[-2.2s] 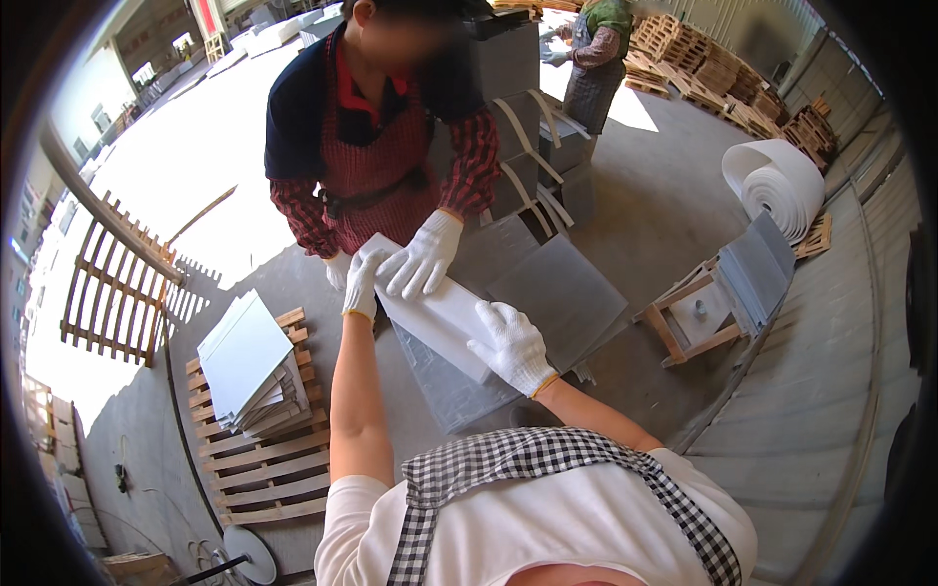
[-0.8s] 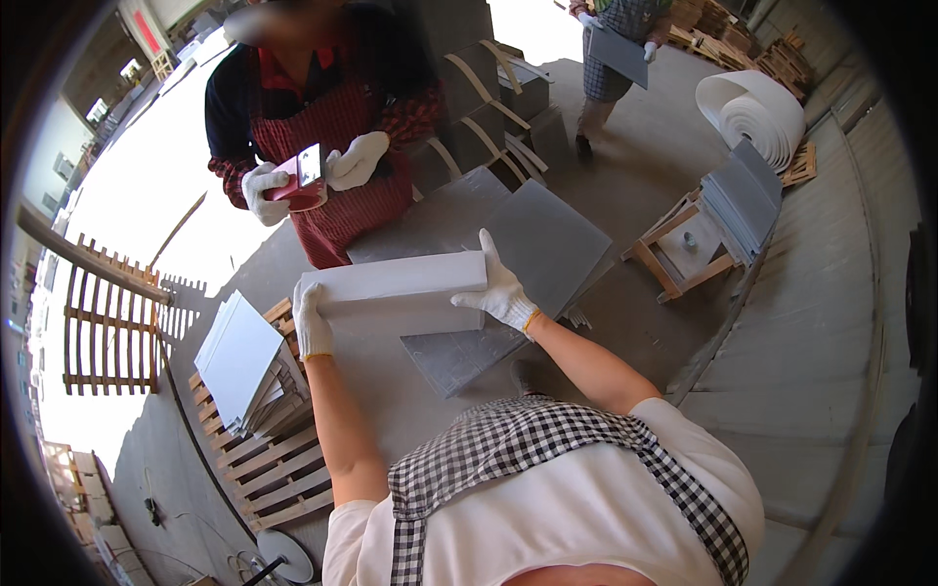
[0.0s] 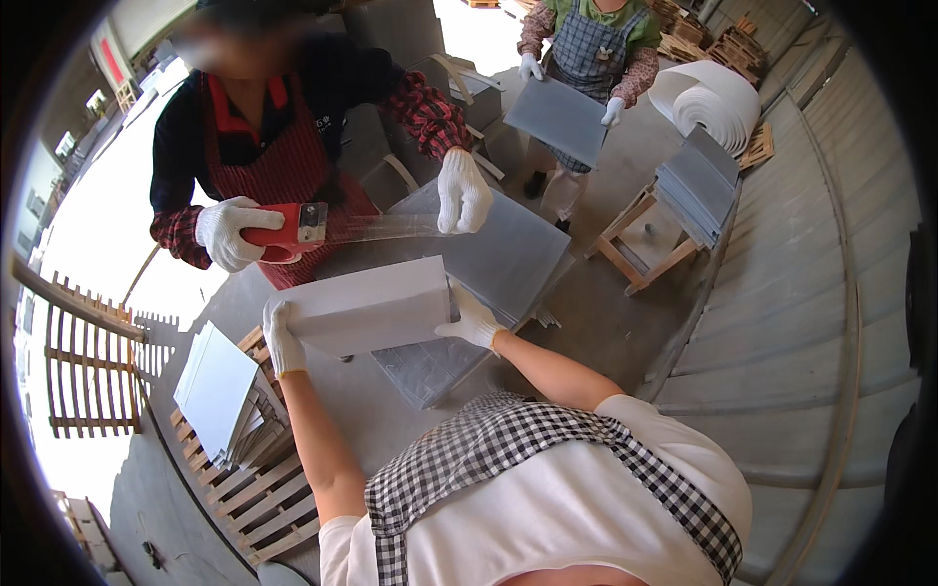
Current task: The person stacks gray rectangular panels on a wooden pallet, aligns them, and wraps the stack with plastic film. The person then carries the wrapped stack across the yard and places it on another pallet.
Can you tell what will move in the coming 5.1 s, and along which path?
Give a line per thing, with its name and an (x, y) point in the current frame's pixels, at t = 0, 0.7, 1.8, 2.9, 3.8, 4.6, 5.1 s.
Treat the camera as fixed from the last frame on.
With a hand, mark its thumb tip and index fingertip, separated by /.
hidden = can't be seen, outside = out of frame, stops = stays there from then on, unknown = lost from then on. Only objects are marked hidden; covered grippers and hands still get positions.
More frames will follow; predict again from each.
white flat cardboard box: (366, 306) (366, 313) (367, 323) (373, 313) (372, 307) (377, 314) (370, 335)
left hand: (279, 308)/(282, 299) (279, 308)/(283, 298) (278, 315)/(279, 302) (286, 310)/(260, 336) (296, 301)/(289, 285) (271, 302)/(294, 295) (314, 320)/(331, 322)
right hand: (438, 330)/(450, 281) (491, 349)/(494, 335) (417, 317)/(433, 260) (424, 311)/(429, 265) (447, 304)/(450, 280) (394, 266)/(395, 261) (341, 217)/(344, 212)

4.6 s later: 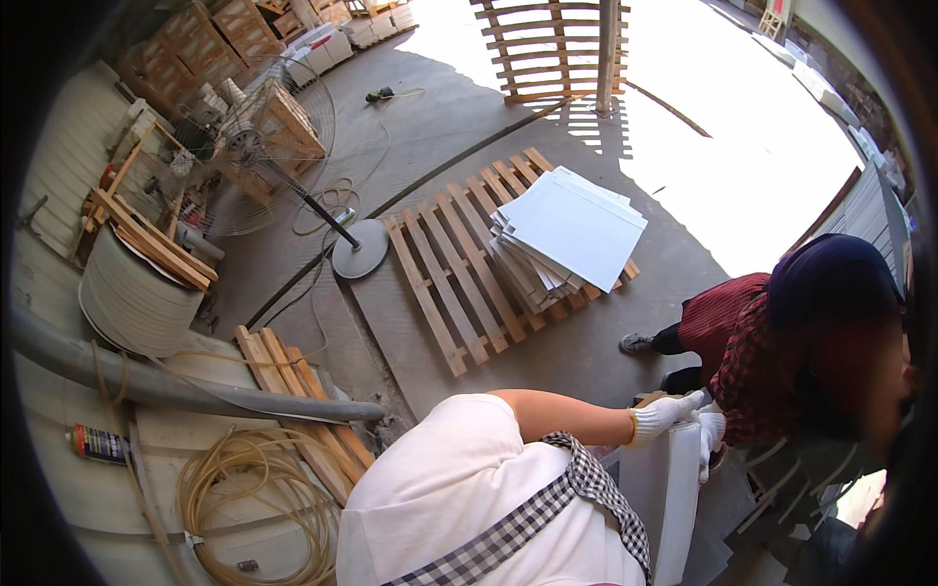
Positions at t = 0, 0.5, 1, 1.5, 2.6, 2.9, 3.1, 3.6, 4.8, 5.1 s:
white flat cardboard box: (660, 491) (641, 478) (619, 468) (583, 437) (469, 174) (455, 124) (453, 104) (453, 72) (435, 37) (438, 25)
left hand: (701, 397)/(700, 416) (669, 428)/(661, 437) (643, 439)/(637, 445) (580, 400)/(579, 411) (431, 152)/(440, 171) (422, 106)/(428, 124) (421, 86)/(428, 101) (428, 66)/(433, 80) (413, 45)/(413, 51) (421, 27)/(422, 33)
right hand: (696, 496)/(699, 489) (755, 451)/(756, 444) (782, 462)/(780, 458) (730, 466)/(726, 465) (534, 152)/(536, 174) (512, 104)/(518, 122) (505, 90)/(512, 105) (488, 53)/(493, 65) (451, 22)/(454, 27) (454, 14)/(457, 18)

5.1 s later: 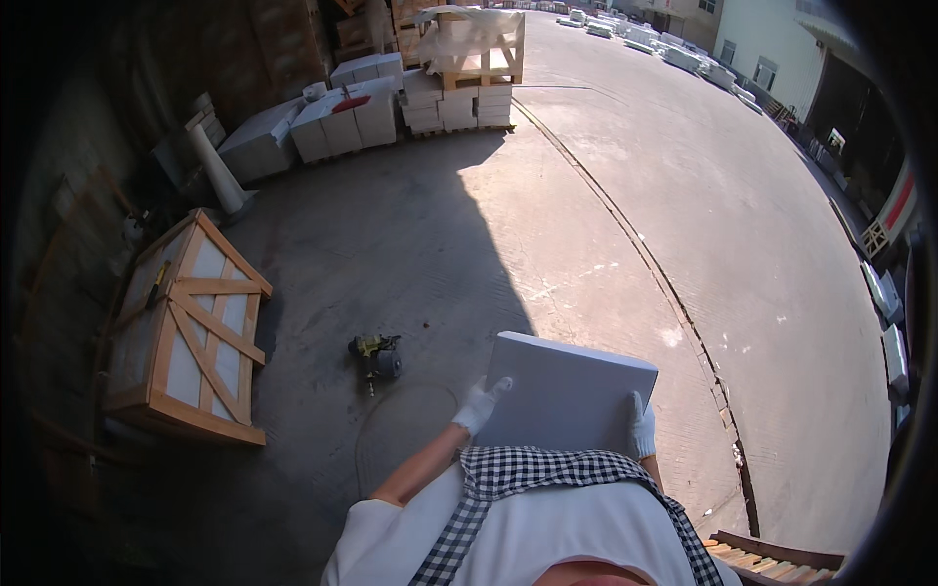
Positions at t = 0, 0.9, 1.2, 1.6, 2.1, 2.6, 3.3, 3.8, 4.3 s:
white flat cardboard box: (566, 398) (614, 202) (621, 166) (619, 136) (616, 112) (614, 94) (603, 76) (580, 63) (551, 52)
left hand: (511, 376)/(506, 376) (583, 181)/(577, 192) (593, 146)/(588, 157) (594, 126)/(590, 133) (596, 101)/(591, 108) (599, 86)/(594, 92) (589, 71)/(581, 80) (569, 59)/(563, 66) (540, 50)/(538, 58)
right hand: (636, 391)/(629, 394) (654, 201)/(652, 213) (654, 167)/(655, 176) (647, 133)/(648, 142) (639, 112)/(638, 120) (634, 92)/(634, 99) (618, 73)/(619, 78) (593, 60)/(593, 65) (560, 46)/(561, 51)

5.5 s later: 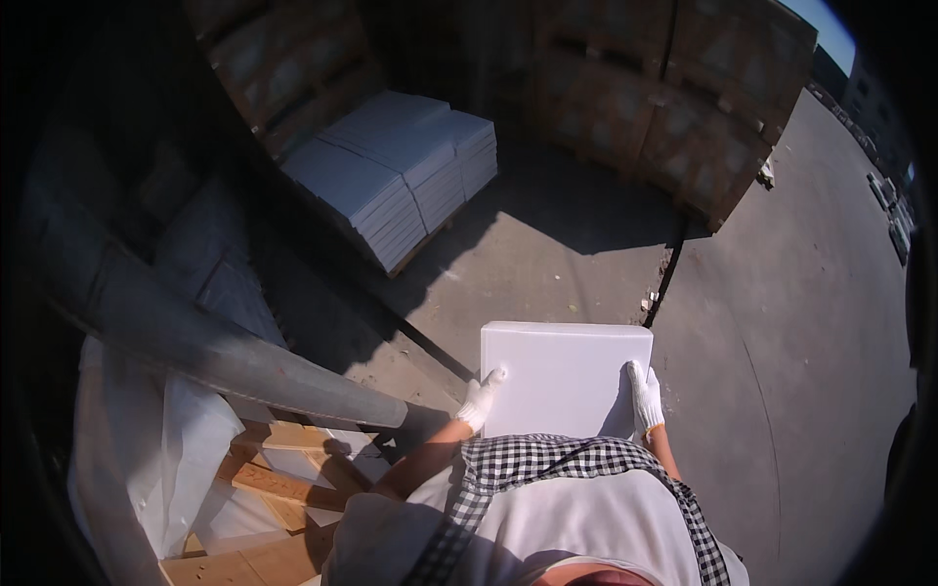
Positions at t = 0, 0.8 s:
white flat cardboard box: (564, 384) (557, 177)
left hand: (502, 370)/(496, 379) (518, 169)/(518, 185)
right hand: (634, 364)/(630, 368) (600, 158)/(600, 167)

